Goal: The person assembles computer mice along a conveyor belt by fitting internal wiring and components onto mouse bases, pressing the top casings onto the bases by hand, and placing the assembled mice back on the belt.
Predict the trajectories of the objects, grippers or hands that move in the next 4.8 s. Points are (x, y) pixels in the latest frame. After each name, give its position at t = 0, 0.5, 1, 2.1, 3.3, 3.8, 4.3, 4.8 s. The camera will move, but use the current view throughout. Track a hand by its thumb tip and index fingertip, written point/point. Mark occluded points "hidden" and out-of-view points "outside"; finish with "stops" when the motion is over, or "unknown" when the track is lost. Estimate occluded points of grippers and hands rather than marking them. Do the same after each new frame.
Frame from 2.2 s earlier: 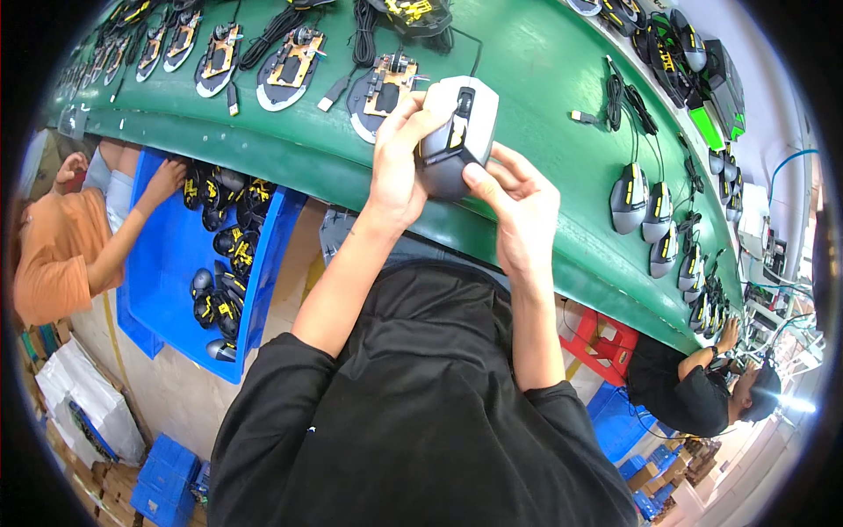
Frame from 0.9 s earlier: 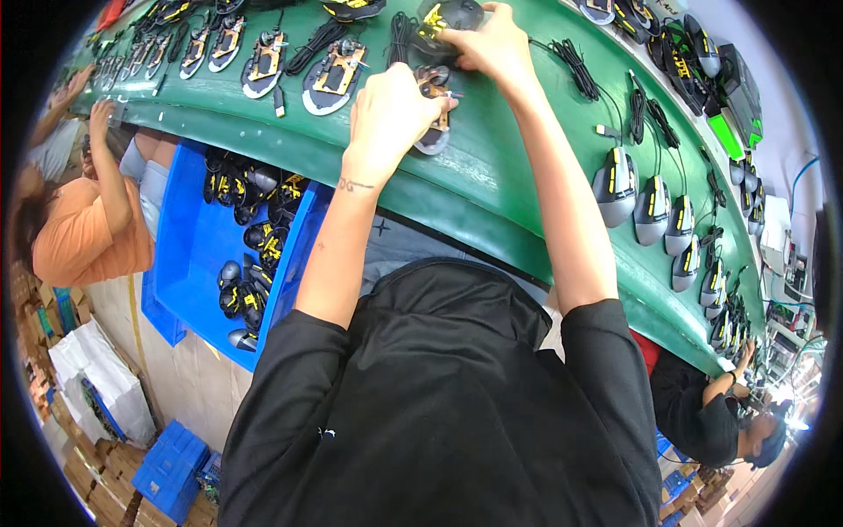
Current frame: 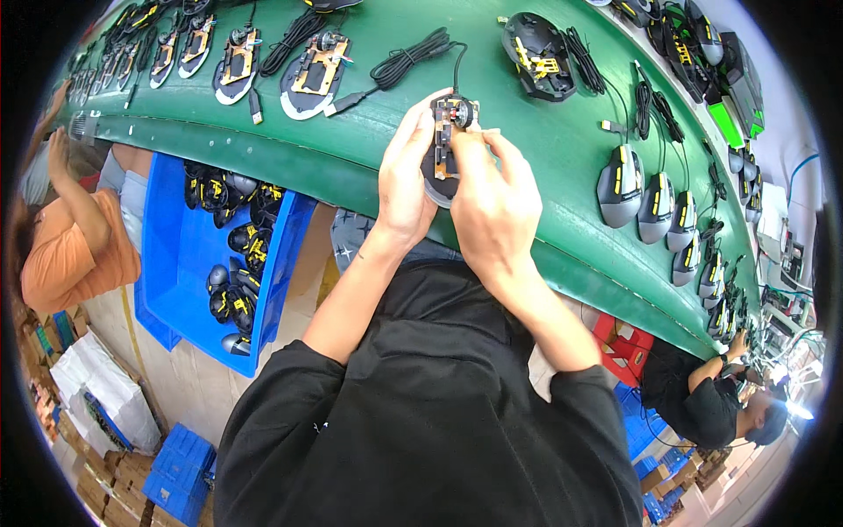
wired mouse base with circuit board: (450, 150) (445, 155) (443, 141) (431, 137) (438, 158) (443, 166) (455, 144) hidden
black and yellow mouse top casing: (539, 57) (539, 57) (543, 63) (549, 137) (442, 147) (450, 155) (454, 131) (572, 137)
left hand: (422, 115)/(453, 95) (434, 117)/(455, 101) (464, 119)/(461, 100) (431, 114)/(442, 96) (405, 100)/(424, 94) (426, 90)/(450, 103) (419, 88)/(454, 89) (350, 86)/(306, 70)
right hand: (466, 157)/(470, 137) (468, 175)/(436, 147) (526, 92)/(553, 40) (535, 142)/(569, 109) (432, 188)/(471, 138) (438, 203)/(471, 151) (467, 155)/(497, 129) (552, 119)/(576, 107)

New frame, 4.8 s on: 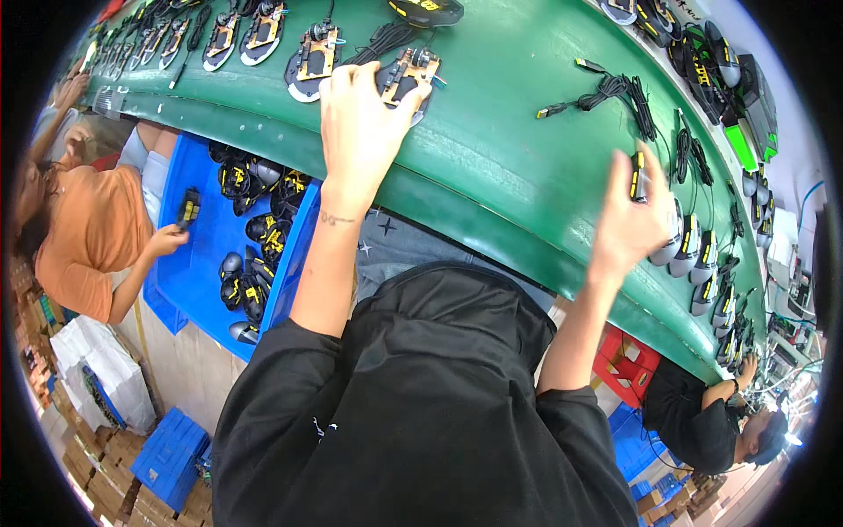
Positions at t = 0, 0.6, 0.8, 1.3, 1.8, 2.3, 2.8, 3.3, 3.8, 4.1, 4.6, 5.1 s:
wired mouse base with circuit board: (408, 82) (438, 130) (439, 129) (416, 118) (416, 123) (424, 122) (425, 120) (431, 123) (478, 132) hidden hidden hidden
black and yellow mouse top casing: (425, 11) (425, 11) (425, 11) (425, 11) (535, 102) (518, 128) (439, 109) (443, 117) (484, 124) (619, 122) (603, 165) (581, 151)
wired mouse base with circuit board: (312, 63) (312, 63) (312, 63) (312, 63) (312, 63) (312, 63) (312, 63) (312, 63) (312, 63) (312, 63) (351, 75) (343, 78)
left hand: (420, 91)/(372, 66) (466, 131)/(452, 100) (465, 130)/(446, 91) (427, 93)/(433, 77) (438, 104)/(441, 83) (441, 105)/(439, 84) (407, 94)/(433, 76) (432, 101)/(446, 81) (408, 73)/(460, 73) (380, 110)/(389, 100) (364, 64)/(309, 56) (359, 62)/(352, 62)
right hand: (612, 156)/(633, 147) (477, 101)/(478, 94) (474, 109)/(491, 89) (444, 68)/(440, 50) (538, 128)/(573, 53) (505, 129)/(542, 79) (418, 128)/(453, 73) (449, 155)/(476, 109) (479, 160)/(505, 131) (625, 135)/(626, 134) (576, 171)/(625, 152) (555, 129)/(599, 107)

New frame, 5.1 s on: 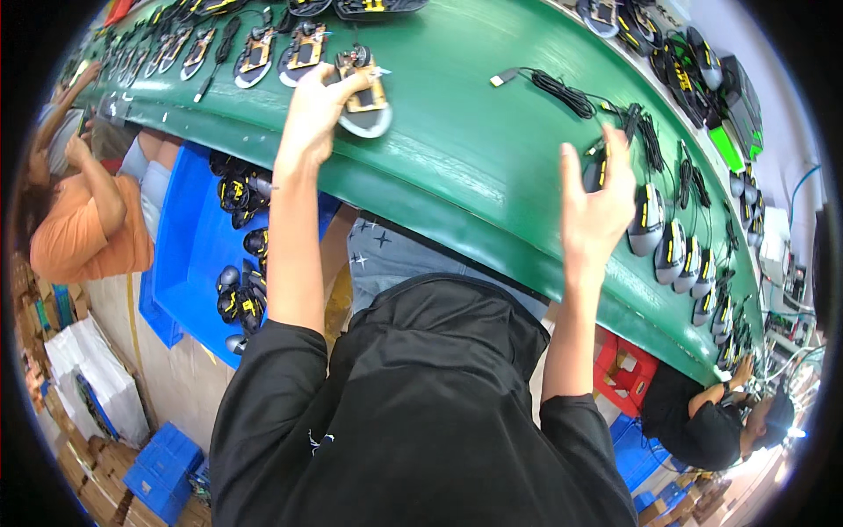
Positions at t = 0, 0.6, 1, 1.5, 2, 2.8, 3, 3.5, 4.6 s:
wired mouse base with circuit board: (362, 95) (421, 170) (422, 170) (426, 178) (422, 166) (414, 156) (408, 162) (409, 158) (425, 162)
black and yellow mouse top casing: (379, 7) (379, 7) (379, 7) (379, 7) (390, 13) (401, 21) (433, 22) (530, 144) (417, 149)
left hand: (374, 78)/(366, 78) (406, 125)/(440, 119) (395, 116)/(439, 131) (404, 120)/(442, 139) (396, 116)/(434, 129) (424, 131)/(423, 119) (414, 136)/(416, 119) (415, 137)/(422, 122) (403, 125)/(428, 112)
right hand: (565, 152)/(607, 130) (420, 93)/(422, 95) (426, 108)/(430, 102) (431, 123)/(436, 116) (457, 150)/(463, 145) (417, 45)/(421, 8) (451, 42)/(474, 16) (548, 108)/(558, 104) (419, 176)/(453, 116)

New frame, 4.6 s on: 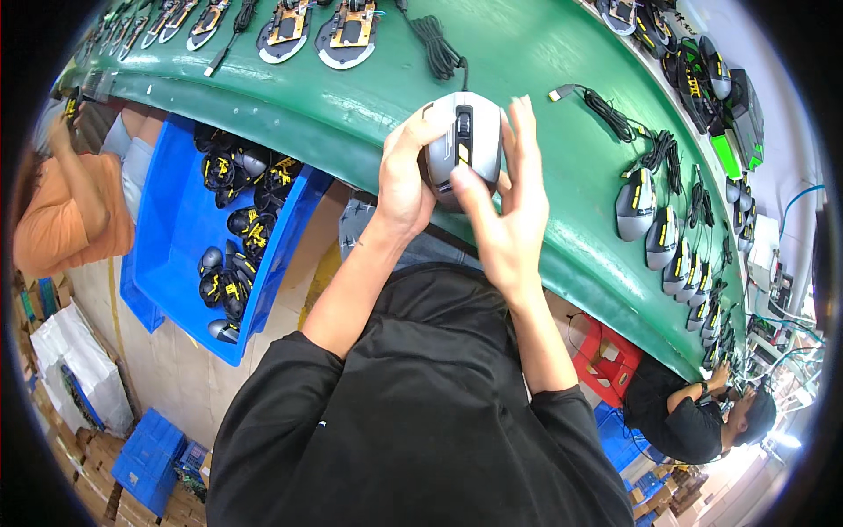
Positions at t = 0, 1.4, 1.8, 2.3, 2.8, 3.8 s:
wired mouse base with circuit board: (460, 158) (490, 153) hidden hidden hidden hidden
black and yellow mouse top casing: (462, 148) (501, 144) (565, 72) (599, 172) (596, 166) (596, 166)
wired mouse base with circuit board: (349, 34) (349, 34) (349, 34) (349, 34) (361, 34) (401, 97)
black and yellow mouse top casing: outside outside outside outside outside (512, 102)
left hand: (438, 113)/(465, 100) (510, 185)/(471, 106) (495, 123)/(484, 88) (467, 125)/(470, 104) (390, 48)/(341, 28) (391, 72)/(437, 65)
right hand: (455, 175)/(496, 110) (526, 158)/(504, 156) (593, 85)/(569, 77) (610, 187)/(630, 184) outside (505, 122)/(532, 84)

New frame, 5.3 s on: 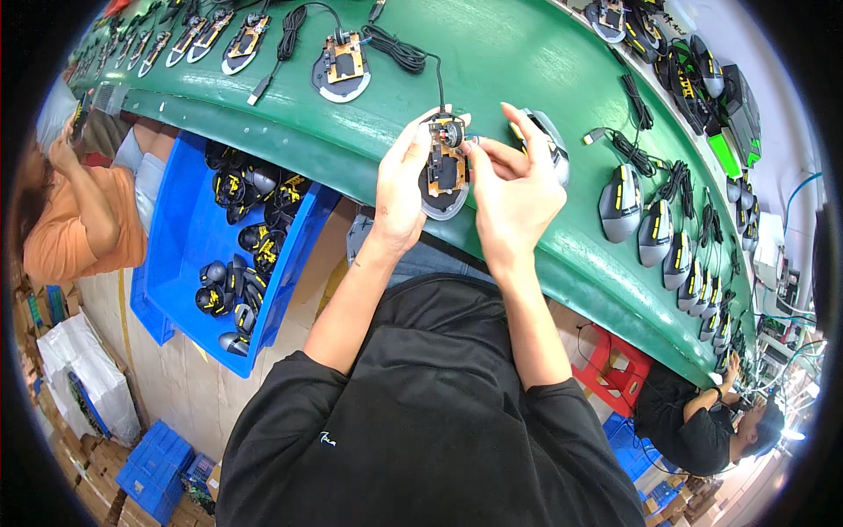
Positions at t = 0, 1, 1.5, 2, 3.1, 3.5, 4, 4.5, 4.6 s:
wired mouse base with circuit board: (444, 166) (427, 160) (426, 161) (416, 155) (489, 126) (484, 116) (475, 130) (483, 127) hidden
black and yellow mouse top casing: (543, 145) (529, 159) (438, 154) (427, 149) (497, 120) (493, 113) (489, 127) stops
left hand: (422, 126)/(447, 111) (445, 136)/(440, 112) (436, 134)/(447, 115) (411, 137)/(422, 114) (511, 156)/(497, 101) (502, 148)/(482, 90) (506, 169)/(471, 100) (490, 161)/(472, 107) (481, 165)/(462, 112)
right hand: (476, 142)/(501, 113) (517, 161)/(547, 126) (430, 174)/(446, 114) (440, 203)/(463, 148) (521, 142)/(511, 142) (536, 133)/(501, 135) (521, 164)/(481, 154) (502, 164)/(481, 156) (499, 161)/(473, 157)

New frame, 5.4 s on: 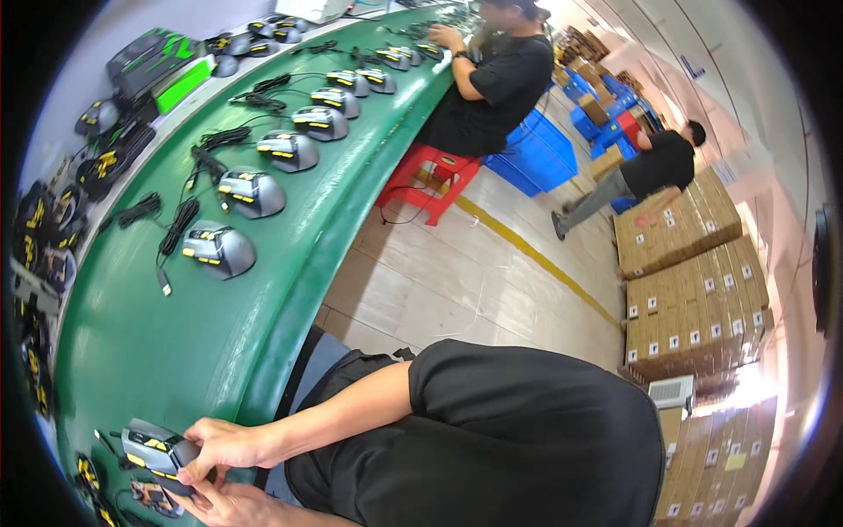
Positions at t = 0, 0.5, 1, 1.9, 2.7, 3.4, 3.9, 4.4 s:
black and yellow mouse top casing: (161, 452) (153, 422) (182, 308) (176, 323) stops
wired mouse base with circuit board: (154, 498) (154, 498) (147, 494) (172, 507) (173, 502) (175, 512) stops
black and yellow mouse top casing: (87, 474) (87, 474) (87, 474) (87, 474) (87, 474) (87, 474) (87, 468) (132, 418)
left hand: (179, 475)/(159, 472) (180, 459)/(168, 441) (173, 492)/(162, 494) (158, 493)/(142, 490) (159, 492)/(142, 484) (156, 501)/(149, 498) (162, 512)/(148, 504) (161, 511)/(147, 501)
right hand: (182, 478)/(183, 465) (163, 431)/(165, 422) (192, 311)/(208, 275) (146, 476)/(139, 464) (174, 489)/(165, 491) (170, 484)/(162, 491) (99, 459)/(73, 449) (124, 401)/(118, 376)

